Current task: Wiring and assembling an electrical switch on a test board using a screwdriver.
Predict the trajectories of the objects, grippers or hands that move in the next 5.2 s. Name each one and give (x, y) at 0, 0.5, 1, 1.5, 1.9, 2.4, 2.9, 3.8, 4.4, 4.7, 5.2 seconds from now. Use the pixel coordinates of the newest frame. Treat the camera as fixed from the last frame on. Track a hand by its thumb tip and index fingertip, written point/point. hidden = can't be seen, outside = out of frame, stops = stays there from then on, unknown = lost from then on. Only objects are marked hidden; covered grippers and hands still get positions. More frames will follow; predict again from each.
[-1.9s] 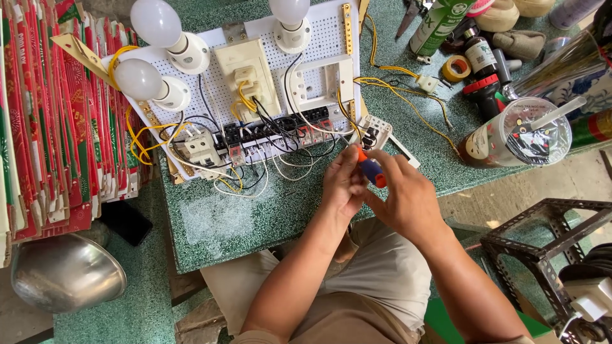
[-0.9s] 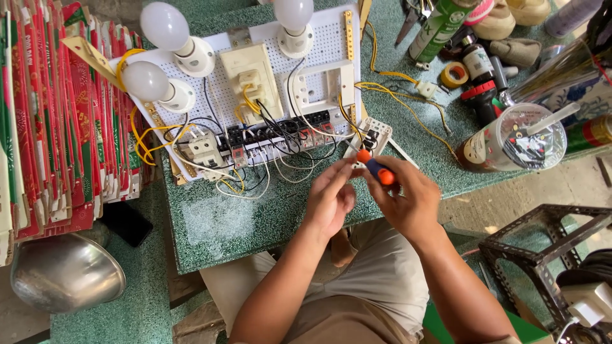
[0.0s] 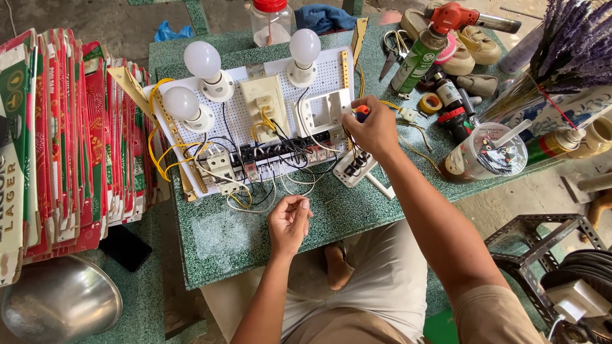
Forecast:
orange and blue screwdriver: (361, 115) (362, 121) (412, 134) (433, 144) (428, 156) (438, 203) (445, 229) (392, 216) (394, 220) (390, 225) (404, 181)
white wired switch plate: (355, 165) (347, 163) (371, 168) (390, 170) (407, 164) stops
white plastic switch mounting box: (325, 112) (322, 109) (373, 129) (398, 132) (403, 129) stops
left hand: (304, 203)/(308, 201) (304, 202)/(308, 201) (304, 202)/(308, 201) (326, 202)/(325, 196) (339, 121)/(343, 125) (316, 127)/(315, 132) (358, 194)/(366, 196) (333, 191)/(339, 192) (337, 193)/(342, 196) (335, 192)/(341, 194) (340, 191)/(347, 180)
right hand: (344, 119)/(352, 109) (341, 129)/(350, 104) (392, 133)/(398, 115) (420, 135)/(431, 119) (413, 149)/(431, 127) (424, 189)/(429, 177) (489, 220)/(457, 213) (397, 223)/(399, 216) (410, 224)/(404, 217) (390, 232)/(395, 224) (403, 182)/(408, 181)

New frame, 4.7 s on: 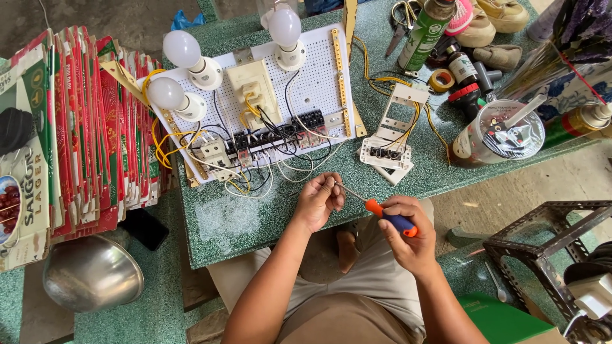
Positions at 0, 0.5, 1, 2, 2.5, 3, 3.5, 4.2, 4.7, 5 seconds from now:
orange and blue screwdriver: (382, 212) (397, 166) (377, 160) (368, 154) (370, 151) (371, 150) (365, 148) (366, 147) stops
left hand: (332, 178)/(339, 180) (335, 177)/(344, 165) (337, 181)/(344, 166) (350, 139)/(359, 126) (330, 153)/(326, 117) (324, 133)/(327, 123) (332, 135)/(329, 119) (335, 137)/(331, 117) (332, 127)/(330, 116) (331, 122)/(330, 116)
right hand: (381, 219)/(387, 211) (395, 168)/(402, 166) (372, 160)/(377, 158) (366, 163)/(370, 147) (362, 165)/(369, 146) (364, 155)/(379, 148) (363, 158)/(366, 151) (370, 160)/(367, 149) stops

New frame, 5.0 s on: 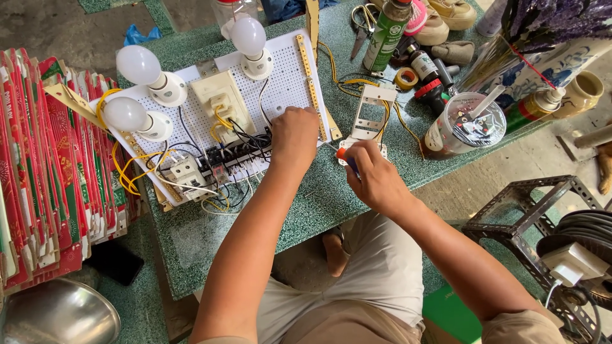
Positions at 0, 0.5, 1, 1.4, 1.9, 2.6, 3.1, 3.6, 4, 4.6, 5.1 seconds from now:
orange and blue screwdriver: (345, 156) (345, 156) (346, 156) (342, 160) (354, 163) (395, 122) (407, 117) (405, 124) (375, 130) (386, 136) (372, 193)
white wired switch plate: (364, 148) (364, 148) (364, 148) (364, 148) (364, 148) (364, 148) (364, 148) (372, 164) (333, 163) (321, 196) (311, 245)
white plastic switch mounting box: (374, 113) (374, 113) (374, 113) (374, 113) (374, 113) (365, 112) (364, 116) (361, 120) (357, 124) (360, 131) (332, 181)
left hand: (304, 131)/(302, 124) (301, 128)/(303, 125) (300, 127)/(303, 125) (300, 127)/(303, 126) (308, 149)/(303, 128) (313, 158)/(303, 128) (331, 167)/(311, 126) (358, 164)/(373, 129) (335, 161)/(343, 164) (304, 188)/(325, 181) (296, 232)/(309, 236)
right hand: (346, 167)/(347, 157) (343, 163)/(350, 150) (348, 169)/(351, 152) (341, 172)/(344, 157) (357, 171)/(354, 155) (373, 124)/(402, 106) (393, 109)/(392, 99) (387, 119)/(384, 114) (361, 131)/(367, 110) (371, 141)/(382, 129) (343, 197)/(362, 179)

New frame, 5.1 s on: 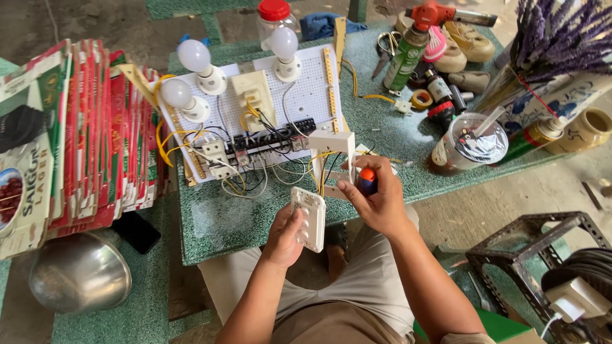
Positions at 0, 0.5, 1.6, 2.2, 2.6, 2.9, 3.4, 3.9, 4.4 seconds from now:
orange and blue screwdriver: (367, 182) (352, 195) (311, 238) (334, 185) (337, 180) (339, 179) (337, 175) (335, 180) (327, 177)
white wired switch plate: (308, 219) (285, 247) (271, 250) (234, 208) (228, 205) (233, 204) (234, 202) stops
white plastic switch mounting box: (333, 164) (319, 186) (277, 224) (244, 200) (237, 197) (241, 194) (242, 194) (244, 190) hidden
left hand: (296, 205)/(308, 213) (271, 237)/(281, 254) (257, 254)/(251, 215) (221, 200)/(237, 185) (222, 198)/(229, 182) (225, 197)/(237, 184) (220, 195)/(232, 184) (215, 196)/(224, 182) (221, 197)/(226, 183)
right hand: (342, 182)/(360, 168) (333, 192)/(342, 179) (294, 244)/(300, 220) (323, 184)/(323, 172) (327, 180)/(325, 170) (329, 180)/(328, 173) (332, 175)/(336, 157) (331, 187)/(336, 169) (329, 182)/(330, 166)

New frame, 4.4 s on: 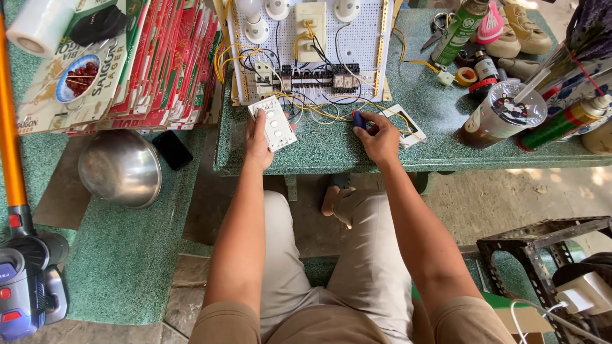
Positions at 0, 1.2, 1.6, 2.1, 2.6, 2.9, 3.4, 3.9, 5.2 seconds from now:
orange and blue screwdriver: (360, 122) hidden (374, 134) (364, 131) stops
white wired switch plate: (273, 123) (271, 121) (274, 122) (276, 124) (284, 131) (278, 129) stops
left hand: (261, 110)/(267, 104) (260, 105)/(271, 104) (262, 106)/(271, 106) (269, 108)/(276, 104) (298, 137)/(276, 117) (290, 126)/(275, 114) (294, 132)/(275, 113) stops
right hand: (359, 129)/(364, 113) (340, 130)/(340, 124) (343, 132)/(340, 129) (317, 120)/(312, 120) (303, 126)/(298, 126) (303, 124)/(301, 125) (286, 113)/(283, 108) (279, 117)/(278, 118) (284, 121)/(290, 119)

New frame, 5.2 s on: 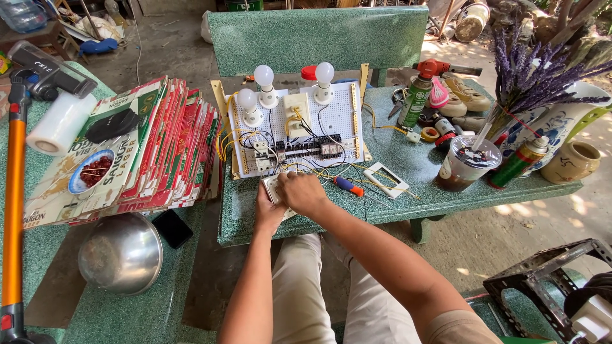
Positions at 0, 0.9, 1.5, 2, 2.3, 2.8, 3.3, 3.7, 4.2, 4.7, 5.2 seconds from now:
left hand: (294, 199)/(278, 183) (296, 198)/(279, 181) (293, 194)/(275, 180) (284, 187)/(268, 177) (277, 185)/(268, 177) (280, 188)/(268, 188) (280, 192)/(267, 190) (280, 191)/(267, 189) (281, 191)/(269, 189) (290, 195)/(274, 186) (288, 198)/(277, 184)
right hand: (282, 189)/(288, 186) (281, 190)/(283, 183) (308, 169)/(311, 172) (307, 197)/(312, 196) (307, 195)/(303, 189) (288, 207)/(291, 203) (284, 208)/(289, 206) (283, 209)/(289, 208) (290, 210)/(289, 207) (293, 205)/(299, 208) (291, 203)/(300, 211)

